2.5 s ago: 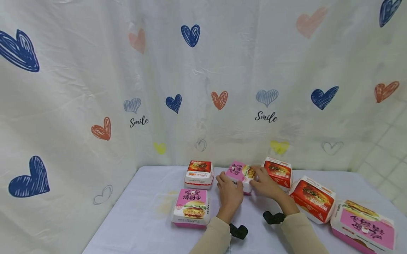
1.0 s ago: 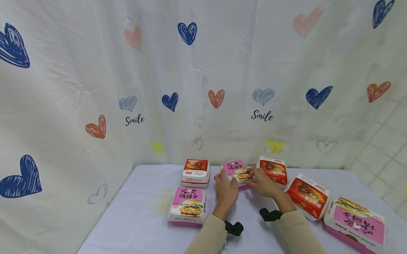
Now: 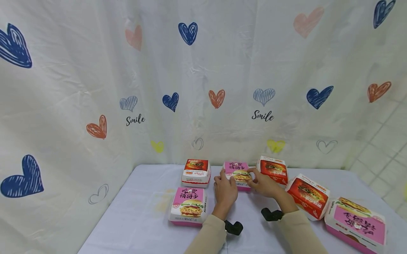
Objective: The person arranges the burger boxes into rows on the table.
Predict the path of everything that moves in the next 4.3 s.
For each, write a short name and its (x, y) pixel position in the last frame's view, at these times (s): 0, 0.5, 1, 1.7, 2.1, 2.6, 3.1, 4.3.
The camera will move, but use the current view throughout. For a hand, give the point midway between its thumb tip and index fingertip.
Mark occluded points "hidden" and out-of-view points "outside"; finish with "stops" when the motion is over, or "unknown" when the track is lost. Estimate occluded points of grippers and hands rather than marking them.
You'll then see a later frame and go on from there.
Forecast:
red and white burger box: (308, 197) (308, 197) (308, 197) (308, 197) (308, 197) (308, 197) (307, 197) (301, 203)
left hand: (234, 173) (234, 174) (234, 174) (236, 169) (248, 164) (276, 186) (290, 200) (292, 199)
right hand: (253, 180) (253, 181) (254, 180) (257, 177) (281, 162) (312, 180) (323, 185) (318, 193)

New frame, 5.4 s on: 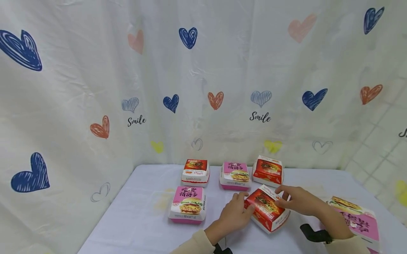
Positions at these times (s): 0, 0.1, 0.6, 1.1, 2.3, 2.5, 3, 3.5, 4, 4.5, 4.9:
red and white burger box: (267, 208) (265, 208) (258, 207) (255, 207) (253, 207) (252, 208) (251, 208) (249, 208) (247, 209) stops
left hand: (259, 202) (257, 201) (249, 201) (253, 206) (251, 208) (250, 209) (248, 208) (245, 207) (244, 206) (240, 204) (237, 202)
right hand: (280, 200) (279, 200) (270, 201) (267, 201) (262, 196) (261, 196) (261, 198) (262, 198) stops

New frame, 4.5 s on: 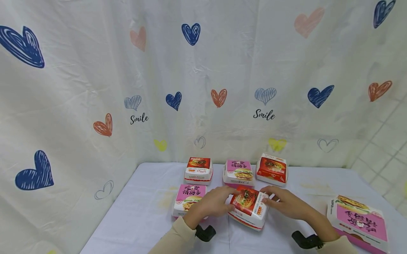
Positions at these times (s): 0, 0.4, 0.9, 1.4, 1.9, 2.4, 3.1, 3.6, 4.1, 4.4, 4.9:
left hand: (244, 203) (241, 201) (237, 196) (241, 199) (243, 202) (241, 203) (240, 203) (241, 203) (241, 204) (242, 201) (247, 190)
right hand: (266, 198) (267, 200) (268, 202) (267, 202) (264, 198) (261, 199) (260, 203) (260, 204) (260, 203) (264, 200) (277, 189)

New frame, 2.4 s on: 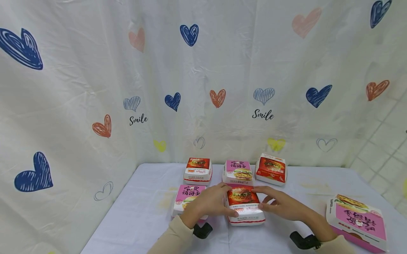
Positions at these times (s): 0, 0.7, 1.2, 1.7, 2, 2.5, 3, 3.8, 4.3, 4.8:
left hand: (241, 203) (239, 203) (240, 203) (241, 204) (242, 201) (246, 190) (255, 161) (271, 163) (274, 168) (278, 175)
right hand: (260, 199) (259, 203) (259, 203) (260, 203) (263, 200) (276, 189) (286, 180) (286, 164) (285, 161) (287, 164)

